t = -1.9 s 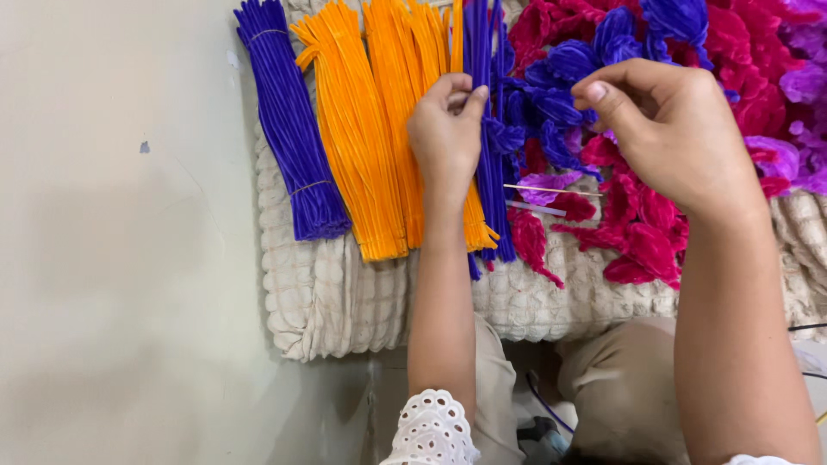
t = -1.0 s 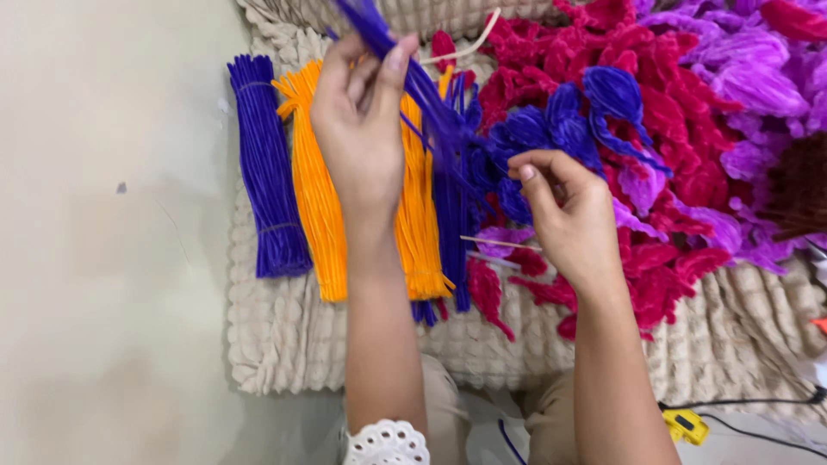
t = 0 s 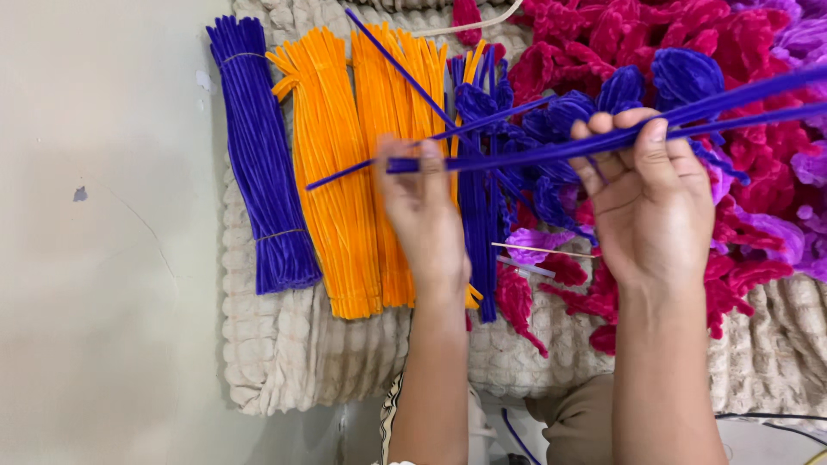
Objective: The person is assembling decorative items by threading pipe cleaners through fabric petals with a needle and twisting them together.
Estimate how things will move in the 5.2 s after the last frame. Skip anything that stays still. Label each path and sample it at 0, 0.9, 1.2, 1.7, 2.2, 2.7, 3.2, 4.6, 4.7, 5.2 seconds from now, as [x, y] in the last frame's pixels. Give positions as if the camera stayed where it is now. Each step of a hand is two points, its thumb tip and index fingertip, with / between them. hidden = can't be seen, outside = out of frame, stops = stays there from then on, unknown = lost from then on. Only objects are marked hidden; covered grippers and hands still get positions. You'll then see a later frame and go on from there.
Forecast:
bunch of blue pipe cleaners: [607, 139] [602, 244] [531, 204] [591, 235] [597, 239] [597, 243] [589, 247] [507, 229] [513, 230] [529, 233]
left hand: [425, 151]/[397, 135] [610, 259]/[634, 268] [540, 178]/[558, 161] [604, 229]/[619, 224] [613, 238]/[629, 248] [612, 242]/[624, 262] [608, 235]/[604, 266] [475, 164]/[492, 155] [484, 164]/[504, 159] [501, 169]/[523, 161]
right hand: [654, 124]/[625, 123] [610, 285]/[568, 272] [558, 215]/[537, 197] [622, 173]/[601, 158] [634, 174]/[612, 158] [634, 175]/[608, 160] [602, 185]/[591, 167] [529, 273]/[511, 189] [542, 252]/[509, 190] [540, 235]/[506, 235]

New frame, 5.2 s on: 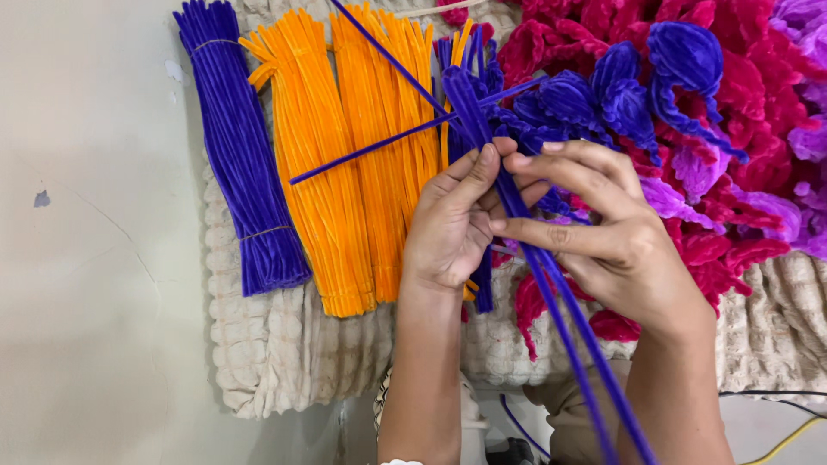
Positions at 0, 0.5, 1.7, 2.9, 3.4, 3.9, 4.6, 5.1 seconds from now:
bunch of blue pipe cleaners: [522, 222] [511, 234] [527, 194] [525, 177] [618, 208] [625, 213] [611, 207] [608, 211]
left hand: [491, 156]/[514, 147] [469, 151]/[486, 139] [508, 151]/[532, 143] [527, 179]/[559, 186] [602, 229]/[636, 191] [610, 231]/[645, 198] [603, 227]/[620, 201] [605, 225]/[619, 204]
right hand: [534, 224]/[499, 225] [524, 216]/[521, 173] [549, 246]/[535, 248] [529, 239]/[520, 254] [691, 209]/[612, 169] [671, 210]/[606, 194] [678, 192]/[578, 175] [640, 197]/[574, 185]

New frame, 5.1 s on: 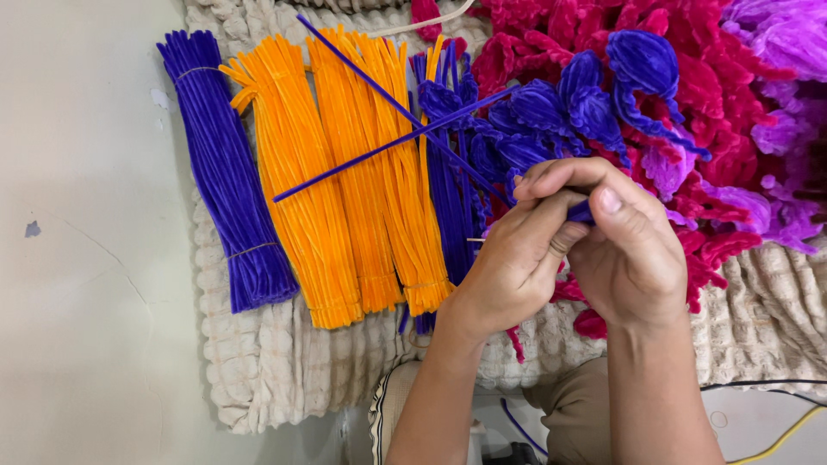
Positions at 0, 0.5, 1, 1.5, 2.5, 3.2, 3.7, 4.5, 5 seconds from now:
bunch of blue pipe cleaners: [579, 212] [440, 202] [405, 208] [439, 203] [432, 205] [427, 200] [397, 203] [387, 218] [384, 214]
left hand: [579, 226]/[592, 205] [397, 182]/[423, 201] [332, 194]/[361, 213] [379, 190]/[404, 214] [379, 198]/[394, 220] [369, 196]/[398, 219] [323, 199]/[352, 216] [332, 204]/[326, 228] [331, 190]/[320, 212]
right hand: [603, 198]/[544, 189] [539, 195]/[521, 194] [485, 243]/[486, 228] [512, 226]/[515, 202] [514, 237]/[513, 207] [518, 206]/[519, 210] [481, 240]/[479, 201] [481, 254]/[478, 243] [501, 238]/[471, 229]

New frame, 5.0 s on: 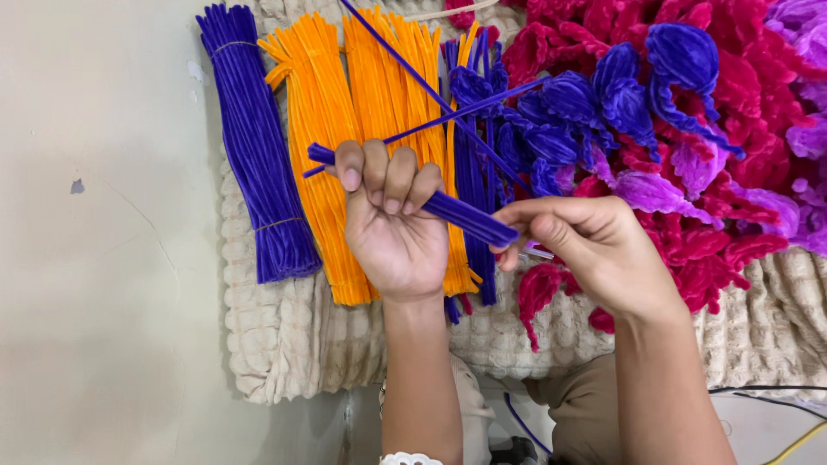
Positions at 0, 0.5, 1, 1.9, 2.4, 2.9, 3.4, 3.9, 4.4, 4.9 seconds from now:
bunch of blue pipe cleaners: [413, 195] [418, 205] [427, 202] [429, 205] [511, 236] [527, 232] [522, 226] [520, 222] [521, 186] [539, 168]
left hand: [364, 167]/[353, 188] [372, 168]/[359, 193] [383, 167]/[370, 189] [429, 204]/[433, 197] [498, 224]/[511, 217] [507, 204]/[530, 224] [512, 229]/[517, 224] [517, 237]/[528, 224] [528, 197]/[537, 185] [551, 171]/[558, 168]
right hand: [528, 226]/[496, 216] [499, 256]/[474, 279] [502, 263]/[485, 271] [507, 264]/[496, 265] [534, 256]/[528, 236] [542, 247]/[531, 246] [541, 246]/[525, 237] [528, 244]/[523, 253] [578, 202]/[552, 198] [590, 159]/[538, 189]

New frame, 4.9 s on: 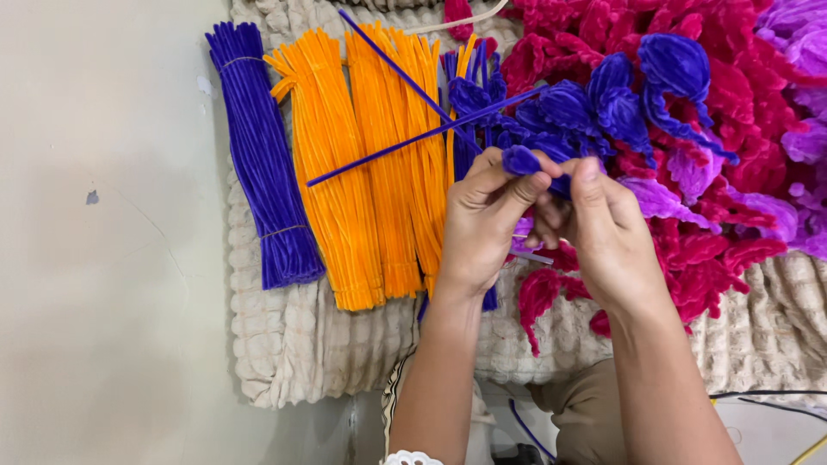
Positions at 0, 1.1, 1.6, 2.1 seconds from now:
bunch of blue pipe cleaners: [538, 173] [550, 207] [425, 162] [390, 252]
single blue pipe cleaner: [426, 134] [426, 134] [425, 133] [544, 130]
left hand: [549, 176]/[556, 173] [537, 221]/[548, 233] [434, 177]/[461, 185] [403, 272]/[426, 290]
right hand: [587, 164]/[538, 194] [554, 210]/[561, 230] [428, 202]/[405, 140] [526, 126]/[496, 94]

